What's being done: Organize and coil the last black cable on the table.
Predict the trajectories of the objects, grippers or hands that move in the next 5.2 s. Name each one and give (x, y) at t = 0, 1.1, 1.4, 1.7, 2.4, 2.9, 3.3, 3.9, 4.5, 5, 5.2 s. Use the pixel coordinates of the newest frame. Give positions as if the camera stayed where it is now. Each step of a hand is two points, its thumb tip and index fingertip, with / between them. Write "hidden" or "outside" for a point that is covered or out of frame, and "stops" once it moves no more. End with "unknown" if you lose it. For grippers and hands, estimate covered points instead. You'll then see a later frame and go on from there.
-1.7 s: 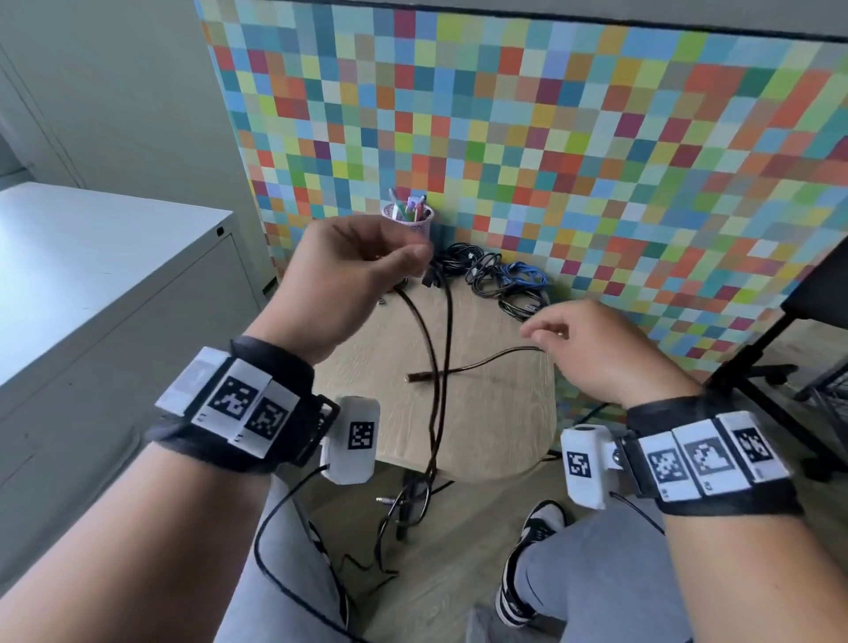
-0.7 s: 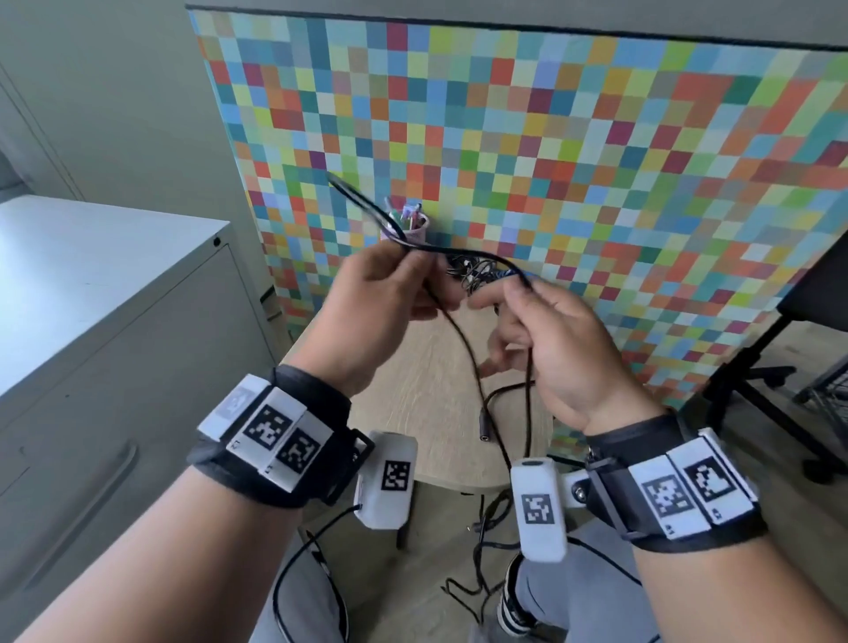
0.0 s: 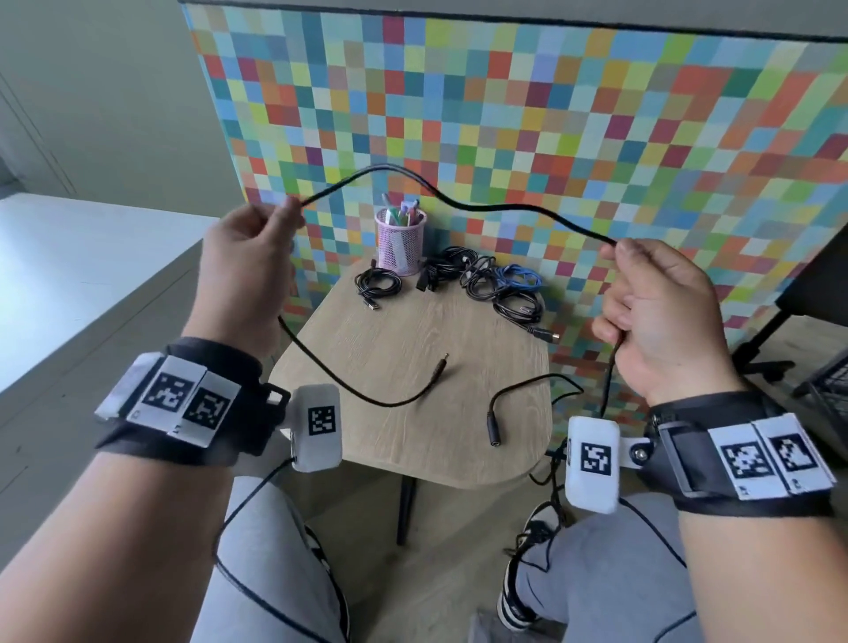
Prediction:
long black cable: (457, 206) (463, 316) (468, 341) (486, 325) (450, 340) (416, 335) (416, 344) (427, 351) (371, 327) (402, 333) (369, 329)
left hand: (292, 195)/(302, 225) (479, 335)/(483, 372) (389, 245)/(415, 271) (388, 277)/(404, 343) (394, 282)/(400, 319) (400, 272)/(402, 312) (409, 281)/(410, 323) (421, 281)/(405, 316) (348, 254)/(351, 301) (390, 254)/(390, 299) (338, 255)/(349, 297)
right hand: (620, 249)/(610, 255) (541, 204)/(504, 200) (489, 393)/(471, 366) (477, 346)/(453, 349) (507, 293)/(501, 324) (457, 289)/(444, 303) (437, 308)/(441, 338) (457, 316)/(445, 283) (545, 255)/(536, 283) (429, 294)/(437, 323) (578, 238)/(559, 273)

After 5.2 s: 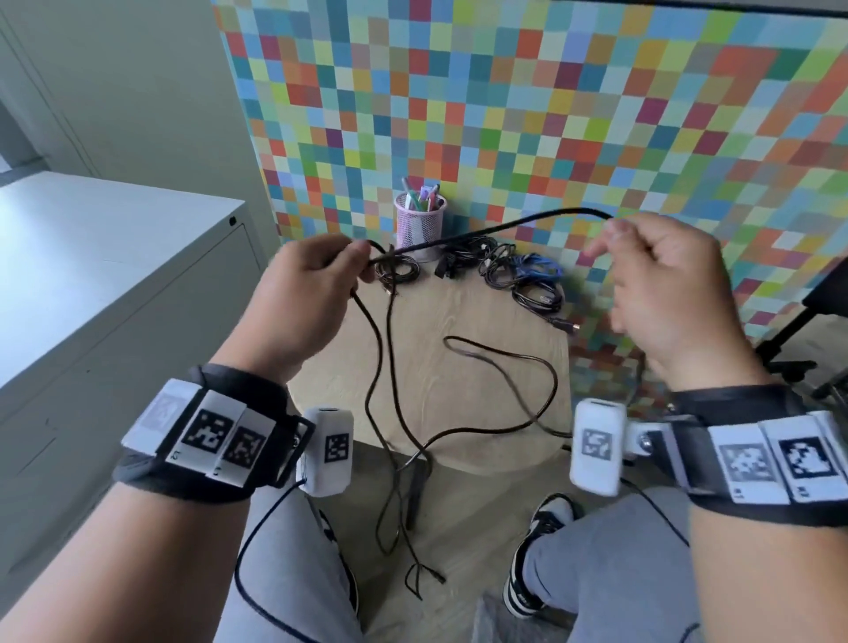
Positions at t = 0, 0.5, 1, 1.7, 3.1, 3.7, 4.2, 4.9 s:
long black cable: (392, 312) (370, 341) (465, 308) (506, 242) (460, 279) (464, 277) (465, 317) (474, 311)
left hand: (364, 236)/(373, 279) (356, 175)/(384, 209) (443, 303)/(447, 225) (431, 212)/(417, 259) (372, 302)/(359, 325) (442, 284)/(427, 295) (447, 301)/(441, 319) (393, 286)/(397, 309)
right hand: (612, 223)/(589, 259) (574, 325)/(561, 285) (472, 268)/(462, 292) (500, 280)/(527, 217) (577, 263)/(555, 285) (492, 275)/(468, 268) (461, 327)/(440, 311) (520, 333)/(512, 267)

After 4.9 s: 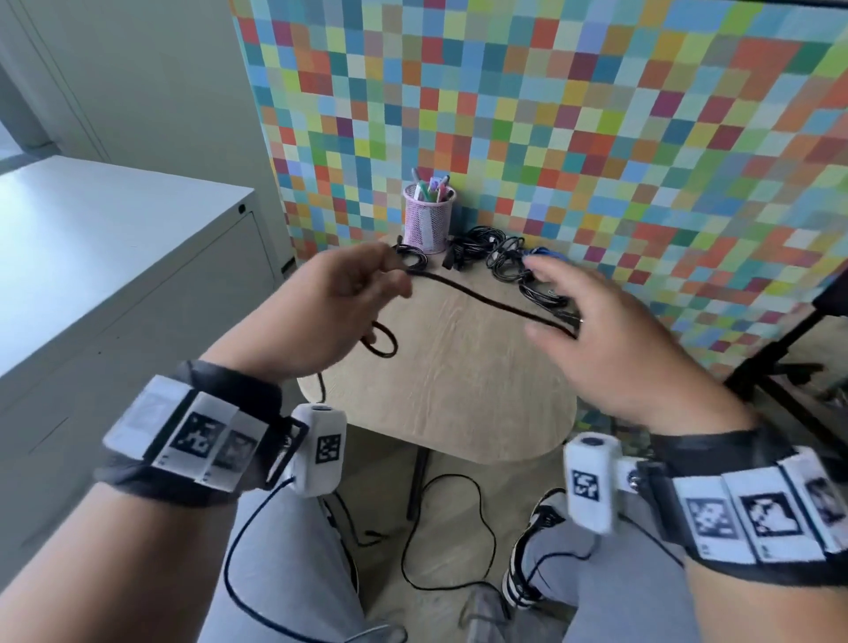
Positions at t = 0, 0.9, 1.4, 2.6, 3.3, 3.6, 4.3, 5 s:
long black cable: (484, 300) (512, 270) (489, 307) (472, 280) (455, 273) (455, 369) (484, 308) (466, 365)
left hand: (403, 273)/(407, 296) (429, 274)/(438, 289) (370, 272)/(350, 318) (436, 283)/(418, 333) (366, 236)/(411, 213) (463, 326)/(488, 318) (461, 304)/(461, 343) (468, 326)/(453, 353)
right hand: (529, 323)/(522, 257) (538, 339)/(518, 275) (648, 279)/(630, 313) (514, 284)/(496, 303) (499, 333)/(484, 322) (419, 398)/(418, 401) (504, 289)/(478, 330) (445, 383)/(466, 388)

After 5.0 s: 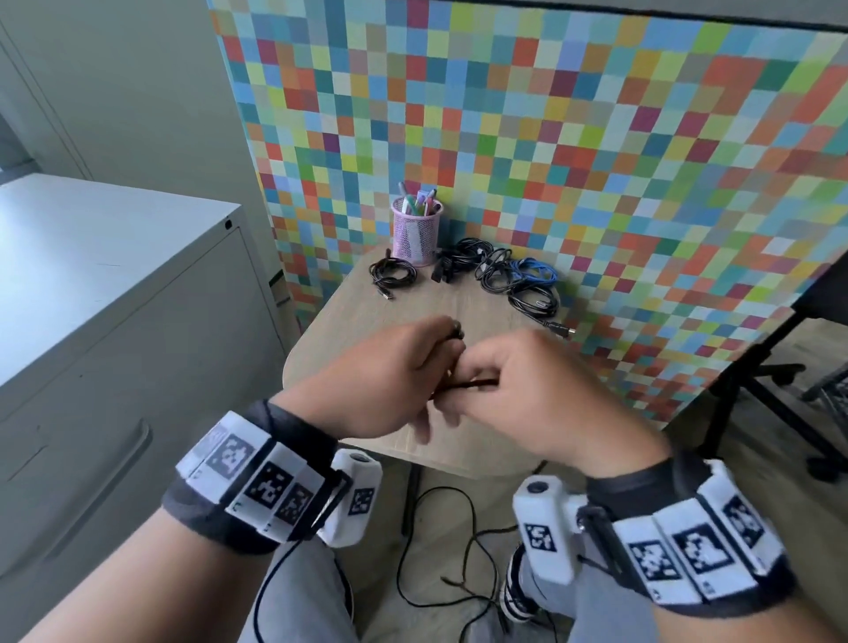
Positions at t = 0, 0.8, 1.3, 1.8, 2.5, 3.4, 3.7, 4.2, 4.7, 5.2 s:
long black cable: (457, 382) (456, 312) (469, 345) (441, 334) (437, 374) (446, 381) (437, 367) (469, 366) (454, 345) (350, 277)
left hand: (457, 343)/(444, 370) (467, 315)/(464, 332) (458, 319)/(450, 366) (450, 289)/(459, 313) (442, 335)/(417, 373) (455, 324)/(441, 389) (442, 331)/(456, 390) (470, 301)/(440, 364) (443, 287)/(431, 340) (308, 226)/(334, 251)
right hand: (437, 401)/(457, 406) (427, 390)/(429, 400) (521, 308)/(520, 304) (421, 385)/(429, 406) (536, 312)/(526, 309) (471, 405)/(462, 307) (464, 358)/(468, 372) (474, 333)/(473, 352) (454, 332)/(462, 324) (484, 362)/(496, 386)

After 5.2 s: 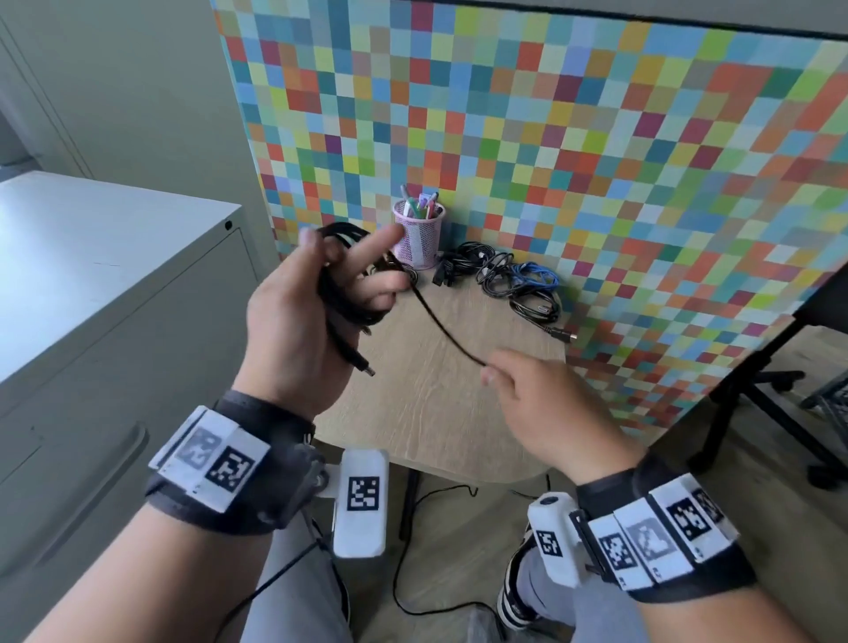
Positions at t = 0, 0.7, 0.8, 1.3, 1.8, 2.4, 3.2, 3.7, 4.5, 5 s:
long black cable: (351, 281) (469, 421) (463, 399) (463, 374) (397, 303) (459, 406) (403, 307) (466, 407) (433, 339) (420, 311)
left hand: (310, 229)/(336, 255) (486, 346)/(469, 420) (459, 338)/(458, 397) (443, 312)/(437, 368) (365, 255)/(394, 288) (473, 340)/(453, 411) (394, 270)/(417, 293) (465, 329)/(465, 412) (390, 273)/(387, 332) (441, 310)/(447, 337)
right hand: (485, 368)/(497, 392) (499, 372)/(502, 342) (496, 398)/(460, 335) (456, 362)/(481, 372) (498, 388)/(505, 417) (458, 465)/(438, 349) (479, 401)/(502, 431) (464, 450)/(453, 326) (519, 342)/(509, 310) (445, 423)/(424, 419)

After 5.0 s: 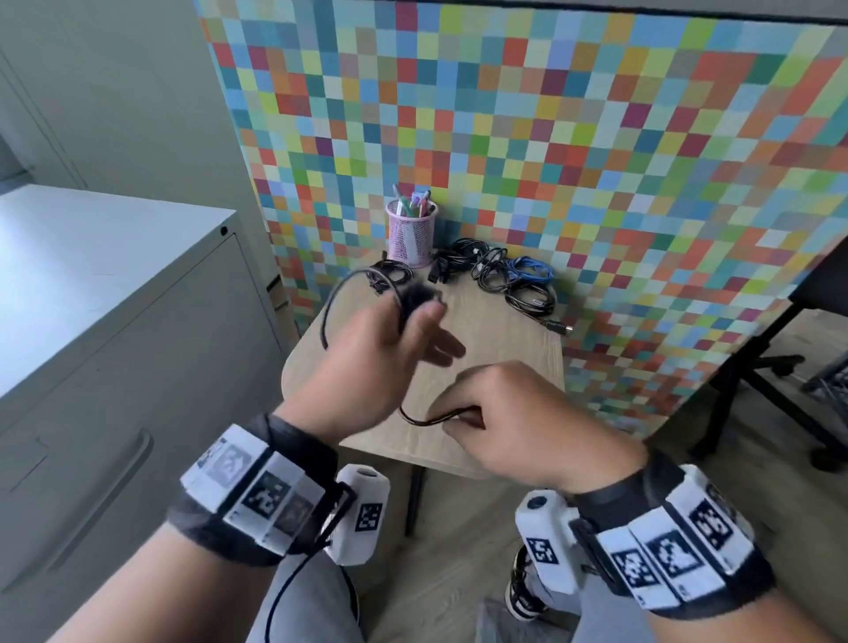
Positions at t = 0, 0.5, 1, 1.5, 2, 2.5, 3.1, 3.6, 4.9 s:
long black cable: (413, 308) (459, 404) (451, 385) (457, 356) (453, 360) (379, 306) (446, 420) (452, 416) (454, 412)
left hand: (433, 306)/(441, 332) (455, 325)/(454, 414) (452, 403)/(455, 424) (486, 375)/(475, 403) (475, 345)/(449, 391) (343, 258)/(381, 265) (457, 341)/(451, 451) (435, 376)/(475, 415) (474, 337)/(442, 412)
right hand: (443, 417)/(421, 414) (451, 439)/(432, 360) (480, 366)/(478, 374) (468, 348)/(455, 340) (452, 346)/(434, 343) (489, 352)/(473, 340) (448, 440)/(423, 326) (466, 398)/(432, 388) (450, 403)/(464, 344)

